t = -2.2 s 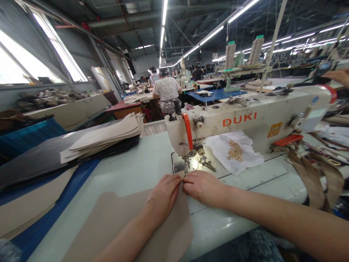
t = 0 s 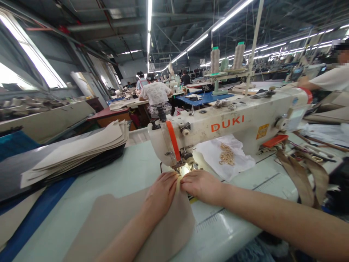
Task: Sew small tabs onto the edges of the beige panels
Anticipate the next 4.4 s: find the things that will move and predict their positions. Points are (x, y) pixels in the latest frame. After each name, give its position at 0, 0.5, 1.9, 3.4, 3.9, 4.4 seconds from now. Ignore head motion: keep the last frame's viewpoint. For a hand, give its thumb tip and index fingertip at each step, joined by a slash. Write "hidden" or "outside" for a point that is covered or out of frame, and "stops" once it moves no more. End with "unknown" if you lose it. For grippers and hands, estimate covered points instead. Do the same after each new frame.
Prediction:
beige panel: (131, 222) (132, 216) (107, 255) (83, 145) (75, 150) (75, 150)
beige panel: (14, 217) (14, 217) (14, 217) (14, 217) outside hidden
left hand: (177, 181)/(181, 177) (178, 181)/(181, 179) (168, 199)/(174, 194) (87, 153)/(89, 148) (20, 198)/(13, 195) outside
right hand: (183, 192)/(185, 192) (183, 192)/(185, 192) (184, 194)/(180, 196) (185, 188)/(180, 193) (188, 188)/(183, 193) (190, 187)/(184, 192)

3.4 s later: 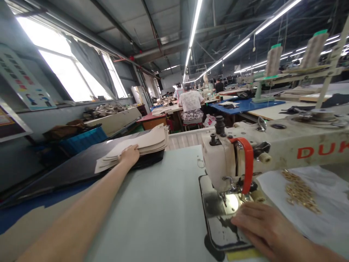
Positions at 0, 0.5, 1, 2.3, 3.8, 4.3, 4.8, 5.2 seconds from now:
beige panel: (35, 226) (46, 231) outside outside outside outside outside (168, 250)
left hand: (138, 151)/(139, 147) (95, 182)/(92, 178) (76, 203)/(74, 196) outside unknown
right hand: (240, 226)/(231, 229) (245, 227)/(235, 231) (248, 226)/(237, 229) outside/(183, 259) outside/(183, 244) outside/(184, 244) outside (289, 194)/(291, 198)

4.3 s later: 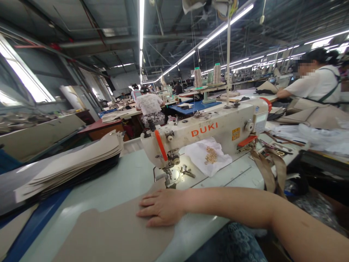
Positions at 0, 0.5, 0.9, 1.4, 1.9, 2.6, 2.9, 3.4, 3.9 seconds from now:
beige panel: (117, 233) (129, 229) (118, 218) (106, 234) stops
small beige fabric tab: hidden hidden (153, 185) (152, 187) (151, 188) (153, 194) (152, 193) (153, 192) (155, 192)
small gold metal ring: hidden hidden hidden (201, 159) (187, 178) (161, 190) (157, 189) stops
right hand: (145, 230)/(137, 215) (161, 217)/(159, 213) (205, 161)/(206, 163) (203, 159)/(200, 160) (188, 178)/(188, 174) (163, 193)/(157, 188) (160, 192)/(157, 188) (162, 191)/(154, 193) (163, 191)/(155, 194)

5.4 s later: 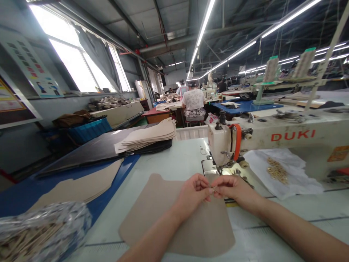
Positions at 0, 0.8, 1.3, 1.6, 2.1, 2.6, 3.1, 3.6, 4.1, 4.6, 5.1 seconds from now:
beige panel: (174, 217) (174, 217) (174, 217) (174, 217) (174, 217) (174, 217) (174, 217) (174, 217) (174, 217) (177, 213) (181, 221)
small beige fabric tab: (210, 190) (212, 184) (211, 186) (210, 184) (210, 182) (213, 184) (212, 187) (212, 187) (216, 189) (227, 190) (220, 185)
small gold metal ring: (213, 190) (214, 185) (213, 186) (211, 184) (211, 182) (215, 185) (213, 186) (214, 187) (217, 189) hidden hidden
left hand: (216, 191)/(209, 186) (213, 183)/(210, 188) (216, 187)/(212, 188) (212, 186)/(210, 187) (210, 184)/(209, 185) (214, 186)/(213, 184) (210, 187)/(211, 187) (214, 188)/(213, 188) (214, 191)/(214, 192) (215, 196)/(216, 180) (216, 190)/(219, 190)
right hand: (214, 191)/(212, 188) (214, 186)/(216, 185) (213, 187)/(215, 187) (211, 190)/(212, 183) (215, 187)/(215, 189) (218, 187)/(220, 190) (217, 186)/(218, 190) (216, 187)/(216, 191) (223, 192)/(223, 195) (229, 193)/(231, 195) (220, 188)/(223, 189)

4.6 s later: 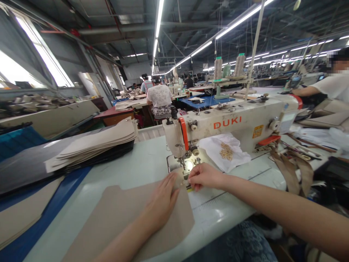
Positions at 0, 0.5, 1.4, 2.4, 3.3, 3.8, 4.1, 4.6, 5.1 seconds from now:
beige panel: (131, 221) (133, 227) (139, 219) (136, 217) (140, 212) (138, 215) (136, 218) (146, 205) (149, 196)
small beige fabric tab: (187, 180) (182, 178) (184, 179) (182, 181) (183, 180) (182, 178) (182, 179) (185, 170) (185, 166)
left hand: (177, 190)/(178, 175) (177, 184)/(181, 183) (179, 180)/(182, 185) (180, 181)/(182, 186) (181, 178)/(183, 182) (181, 179)/(184, 182) (180, 180)/(184, 181) (183, 172)/(187, 173) (183, 168)/(186, 169)
right hand: (189, 183)/(190, 184) (182, 181)/(183, 181) (188, 182)/(189, 185) (185, 197)/(187, 198) (185, 197)/(187, 199) (184, 191)/(186, 191) (184, 189)/(187, 190) (189, 180)/(189, 181) (188, 176)/(188, 177)

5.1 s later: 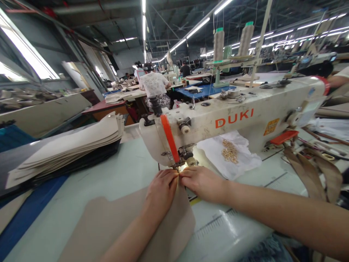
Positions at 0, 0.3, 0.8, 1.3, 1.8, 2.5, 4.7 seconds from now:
beige panel: (130, 224) (126, 229) (121, 241) (122, 234) (125, 229) (121, 233) (68, 146)
left hand: (176, 177)/(181, 177) (176, 177)/(180, 178) (177, 179)/(180, 179) (177, 179)/(181, 178) (176, 177)/(180, 179) (176, 179)/(180, 178) (66, 155)/(63, 148)
right hand: (184, 186)/(183, 186) (185, 187)/(183, 187) (185, 196)/(184, 196) (185, 195)/(185, 199) (184, 191)/(186, 194) (184, 193)/(185, 196) (178, 212)/(172, 220)

